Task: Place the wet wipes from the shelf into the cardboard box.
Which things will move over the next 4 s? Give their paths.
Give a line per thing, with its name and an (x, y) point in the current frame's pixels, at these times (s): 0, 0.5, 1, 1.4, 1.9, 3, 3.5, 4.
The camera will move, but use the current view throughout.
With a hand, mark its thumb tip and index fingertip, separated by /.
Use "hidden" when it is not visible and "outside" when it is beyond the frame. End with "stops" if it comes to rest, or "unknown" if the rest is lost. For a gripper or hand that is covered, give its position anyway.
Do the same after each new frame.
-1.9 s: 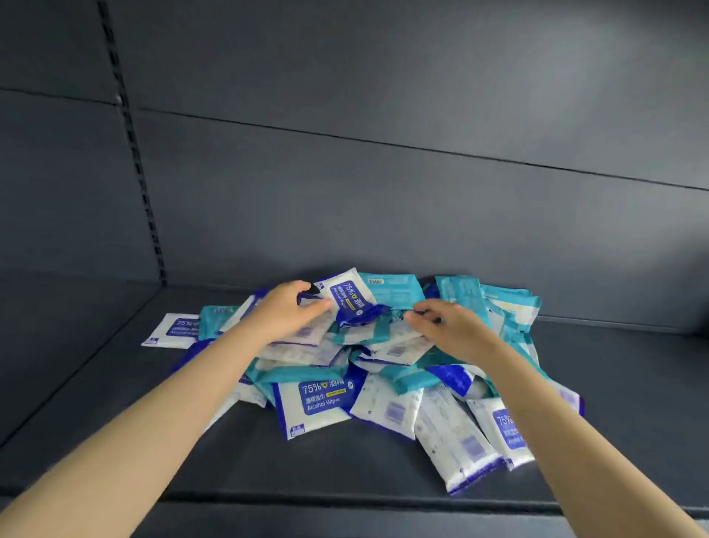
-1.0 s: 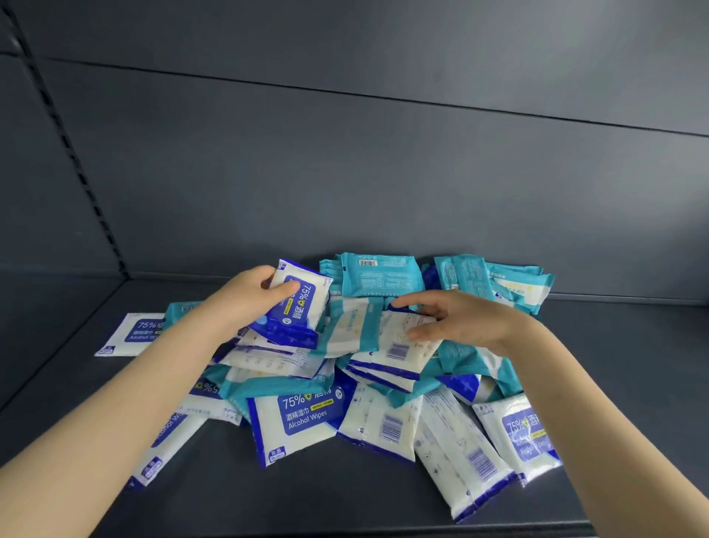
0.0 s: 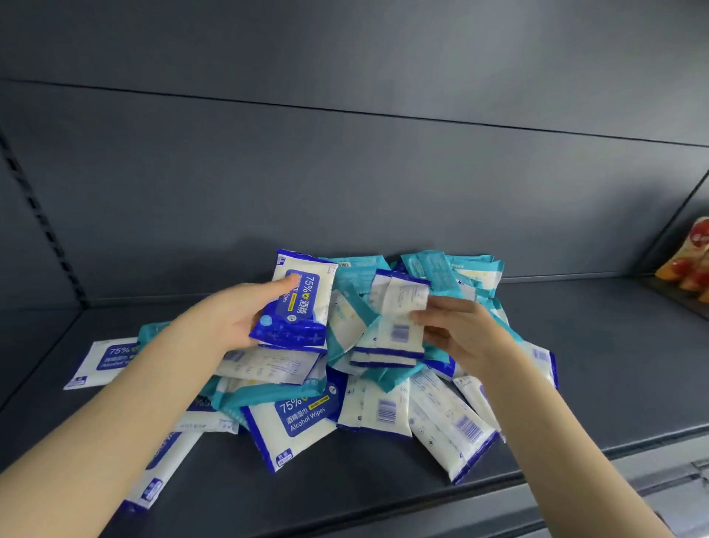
bunch of blue-and-white wipe packs: (298, 301) (330, 308) (339, 311) (337, 312) (353, 319) outside outside outside
bunch of white wipe packs with blue edges: (395, 318) (427, 321) (425, 323) (438, 318) (444, 317) outside outside outside
left hand: (305, 281)/(303, 297) (334, 286)/(331, 297) (344, 291)/(340, 298) (341, 293)/(339, 302) (360, 299)/(354, 300) outside outside outside
right hand: (413, 318)/(412, 305) (422, 318)/(437, 303) (424, 323)/(434, 322) (433, 321)/(445, 307) (440, 322)/(439, 310) outside outside outside

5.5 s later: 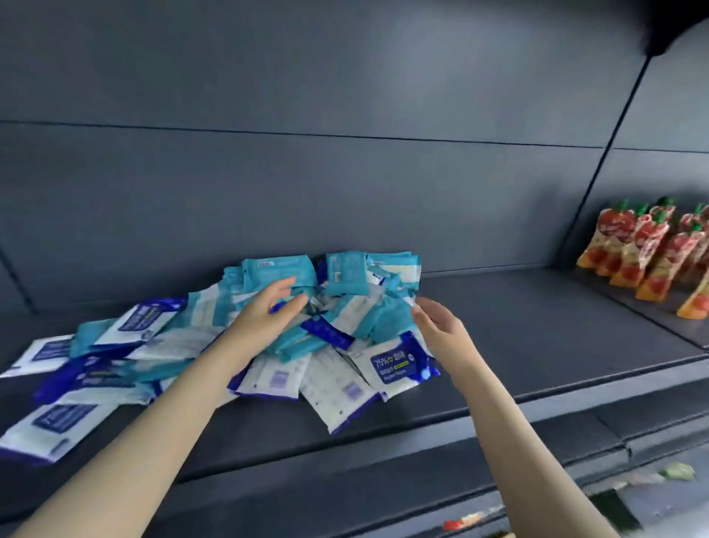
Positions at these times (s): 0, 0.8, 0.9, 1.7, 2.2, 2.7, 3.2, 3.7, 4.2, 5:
bunch of teal wipe packs with white stripe: hidden (284, 310) (281, 300) (270, 262) (281, 343) (338, 326) (325, 318) (278, 302) (577, 416) outside
bunch of teal wipe packs: (391, 318) (412, 297) (426, 287) (369, 298) (417, 360) (421, 358) (446, 350) (423, 336) outside outside
left hand: (310, 292)/(300, 277) (305, 311)/(275, 293) (295, 299)/(268, 282) (283, 256)/(280, 241) (300, 319)/(296, 318) (344, 301)/(329, 289) (332, 294)/(324, 288) (295, 285)/(312, 286) (552, 363)/(567, 380) outside
right hand: (412, 307)/(410, 303) (422, 291)/(429, 285) (439, 279)/(445, 277) (366, 298)/(384, 293) (417, 359)/(424, 346) (424, 362)/(439, 339) (443, 357)/(461, 332) (427, 337)/(424, 332) outside outside

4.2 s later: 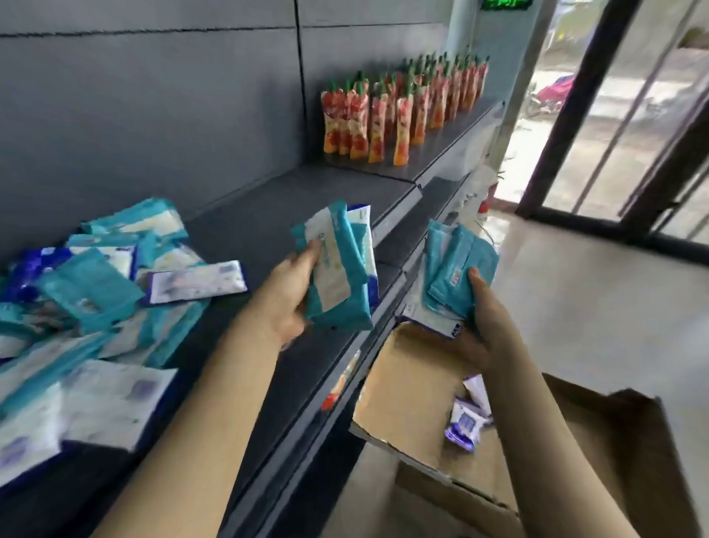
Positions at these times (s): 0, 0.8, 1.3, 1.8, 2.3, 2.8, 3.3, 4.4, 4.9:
bunch of teal wipe packs with white stripe: (336, 270) (465, 429) (471, 437) stops
bunch of teal wipe packs: (456, 274) (521, 392) (490, 374) stops
bunch of teal-and-white wipe packs: hidden hidden hidden hidden (19, 381) (19, 381) outside outside (103, 400)
left hand: (316, 239)/(334, 247) (463, 409)/(458, 416) (471, 422)/(455, 415) (460, 331)/(457, 332) (175, 313)/(175, 293) outside outside outside outside
right hand: (464, 271)/(444, 277) (521, 387)/(526, 390) (498, 372)/(503, 376) (533, 309)/(525, 311) (344, 220)/(328, 217) (18, 366)/(19, 346) outside outside (94, 394)/(131, 357)

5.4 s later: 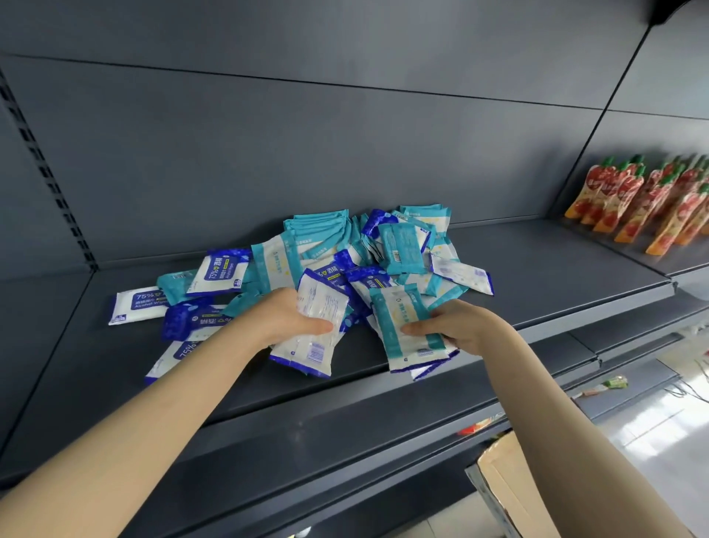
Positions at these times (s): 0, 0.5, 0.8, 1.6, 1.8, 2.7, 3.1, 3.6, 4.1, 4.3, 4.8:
bunch of white and teal wipe packs with barcode: (312, 324) (378, 304) (560, 355) (621, 514) outside outside stops
bunch of teal-and-white wipe packs: (407, 327) (496, 326) (686, 417) outside outside outside stops
bunch of blue and teal alcohol wipe packs: hidden hidden (348, 286) (348, 286) (348, 286) (348, 286) (348, 286) (348, 286) (348, 286) (317, 292) (331, 301)
left hand: (333, 324)/(321, 313) (394, 298)/(384, 283) (584, 347)/(558, 338) (631, 507)/(609, 504) (602, 536)/(592, 529) (630, 529)/(600, 523) (637, 406)/(634, 399) (399, 311)/(397, 300) (212, 283)/(215, 273) (222, 259)/(214, 252) (210, 273)/(201, 260)
right hand: (396, 333)/(417, 330) (497, 336)/(498, 338) (706, 413)/(675, 415) outside outside outside outside (542, 298)/(524, 288) (369, 270)/(358, 270) (345, 259)/(332, 268) (331, 282)/(337, 269)

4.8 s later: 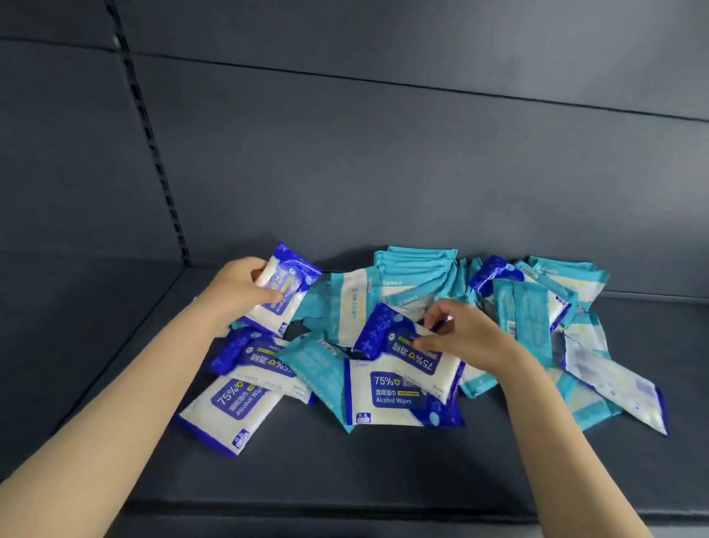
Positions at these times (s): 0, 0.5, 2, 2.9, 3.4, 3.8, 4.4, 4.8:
bunch of blue and teal alcohol wipe packs: (281, 288) (246, 287) (187, 305) (452, 374) outside outside outside outside
bunch of blue and teal alcohol wipe packs: (411, 351) (375, 305) (421, 394) (685, 484) outside outside outside outside
left hand: (280, 299)/(276, 282) (250, 294)/(246, 266) (201, 306)/(194, 294) (449, 344)/(467, 340) outside outside outside outside
right hand: (414, 346)/(425, 331) (357, 292)/(379, 283) (375, 400)/(399, 360) outside/(666, 472) outside outside outside outside

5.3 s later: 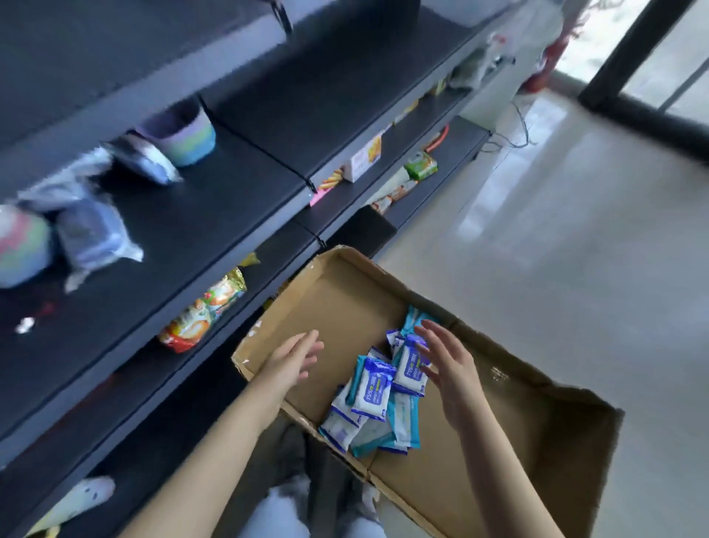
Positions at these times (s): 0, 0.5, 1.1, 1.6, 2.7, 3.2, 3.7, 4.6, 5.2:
bunch of blue-and-white alcohol wipe packs: hidden hidden hidden hidden hidden outside hidden hidden (119, 488)
left hand: (311, 331)/(319, 333) outside unknown
right hand: (423, 331)/(418, 322) outside unknown

